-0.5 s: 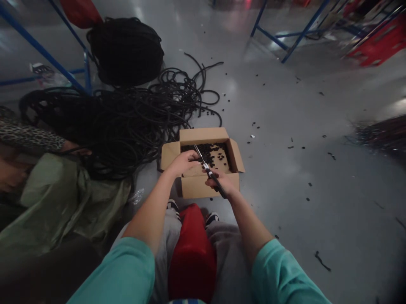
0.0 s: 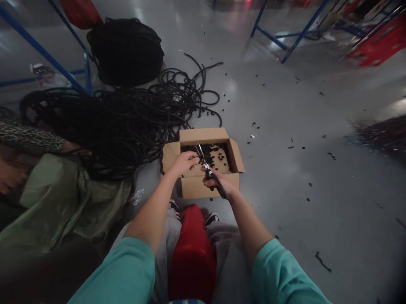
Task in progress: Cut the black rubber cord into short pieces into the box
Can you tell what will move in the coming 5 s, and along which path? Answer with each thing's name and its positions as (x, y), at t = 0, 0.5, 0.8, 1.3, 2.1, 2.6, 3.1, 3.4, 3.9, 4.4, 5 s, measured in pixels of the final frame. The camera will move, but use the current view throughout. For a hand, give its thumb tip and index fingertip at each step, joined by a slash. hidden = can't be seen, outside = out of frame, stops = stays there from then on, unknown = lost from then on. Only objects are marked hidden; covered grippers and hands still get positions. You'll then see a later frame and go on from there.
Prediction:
left hand: (199, 159)/(198, 160) (198, 157)/(196, 160) (203, 157)/(197, 162) (202, 156)/(197, 162) (204, 160)/(201, 160) (202, 159)/(201, 160) (196, 155)/(195, 153) stops

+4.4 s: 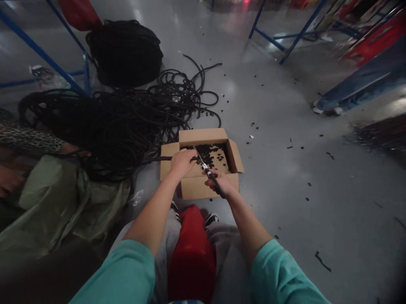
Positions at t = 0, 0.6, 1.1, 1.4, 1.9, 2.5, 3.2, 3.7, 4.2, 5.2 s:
black-handled scissors: (208, 172) (209, 170) (212, 168) (211, 168) (201, 170) (197, 170) (198, 171) (200, 171) stops
black rubber cord: (193, 158) (192, 157) (189, 154) (188, 159) (182, 153) (182, 158) (180, 156) (182, 158) (185, 160) (186, 161)
left hand: (194, 161)/(196, 158) (194, 160)/(194, 156) (196, 154)/(196, 156) (195, 155)/(197, 149) (188, 155)/(188, 151) (187, 160)/(189, 157) (186, 160)/(188, 158) (190, 157)/(186, 164) (190, 153)/(186, 162) (193, 153)/(190, 159)
right hand: (207, 184)/(203, 174) (207, 181)/(205, 173) (207, 177)/(207, 169) (205, 177)/(205, 168) (199, 182)/(195, 169) (194, 182)/(191, 172) (198, 185)/(193, 173) (199, 184)/(193, 172) stops

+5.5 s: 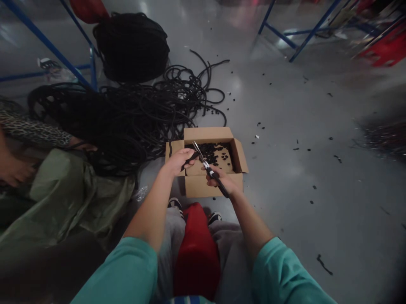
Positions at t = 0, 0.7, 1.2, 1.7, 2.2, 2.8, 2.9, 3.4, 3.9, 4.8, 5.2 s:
left hand: (199, 150)/(196, 157) (198, 150)/(198, 155) (197, 154)/(194, 151) (200, 159)/(198, 157) (198, 158)/(198, 157) (200, 159)/(197, 156) (200, 160)/(198, 156) (201, 160)/(203, 159) (199, 158)/(199, 161) (203, 154)/(199, 161) (203, 153)/(201, 160)

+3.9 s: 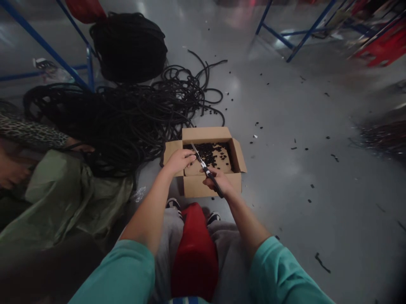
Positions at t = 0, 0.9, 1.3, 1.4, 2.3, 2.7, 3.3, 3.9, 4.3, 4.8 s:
left hand: (195, 158)/(196, 162) (200, 154)/(196, 161) (200, 154)/(198, 160) (200, 154)/(197, 160) (197, 152)/(196, 157) (194, 155)/(196, 149) (197, 159)/(194, 155) (197, 157)/(196, 156) (199, 158)/(197, 157) (200, 159)/(199, 159)

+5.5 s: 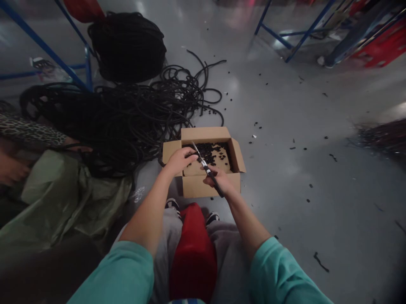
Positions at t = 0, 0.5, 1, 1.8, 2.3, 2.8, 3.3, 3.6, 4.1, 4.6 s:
black-handled scissors: (206, 168) (207, 168) (207, 168) (206, 166) (205, 167) (206, 167) (210, 165) (218, 159) (225, 159) (248, 163)
black rubber cord: (190, 155) (192, 156) (193, 161) (194, 160) (189, 157) (189, 158) (189, 158) (195, 156) (208, 167) (236, 184)
left hand: (197, 157)/(196, 156) (200, 158)/(199, 160) (200, 152)/(197, 158) (202, 152)/(198, 159) (195, 148)/(195, 154) (197, 149)/(195, 155) (194, 150)/(193, 153) (202, 160)/(200, 155) (212, 173)/(211, 167) (243, 193)/(232, 202)
right hand: (205, 181)/(200, 170) (205, 181)/(200, 168) (205, 180)/(200, 168) (204, 180)/(200, 168) (206, 183)/(200, 169) (205, 180)/(201, 171) (206, 178)/(204, 167) (209, 168)/(212, 159) (215, 164)/(218, 159) (244, 162)/(239, 157)

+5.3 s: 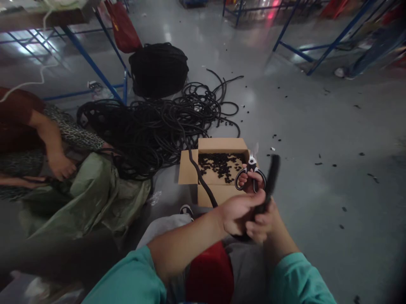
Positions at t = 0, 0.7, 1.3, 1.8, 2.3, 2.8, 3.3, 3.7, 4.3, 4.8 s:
black-handled scissors: (251, 170) (237, 174) (233, 176) (232, 177) (230, 177) (228, 177) (228, 176) (229, 177) (229, 176) (232, 175)
black rubber cord: (265, 198) (214, 160) (214, 164) (213, 162) (216, 165) (213, 165) (214, 164) (215, 166) (214, 168) (216, 172)
left hand: (265, 189)/(267, 210) (211, 166)/(214, 162) (212, 168)/(215, 162) (217, 165)/(216, 158) (219, 167)/(217, 164) (218, 168)/(217, 165) (217, 168)/(217, 163) (221, 169)/(221, 169) (221, 162)/(218, 169) (226, 162)/(223, 169)
right hand: (248, 172)/(243, 170) (235, 183)/(230, 171) (230, 186)/(227, 179) (229, 187)/(225, 176) (226, 188)/(222, 176) (226, 189)/(221, 179) (227, 188)/(221, 178) (226, 189)/(222, 177) (227, 187)/(223, 177) (229, 187)/(224, 175)

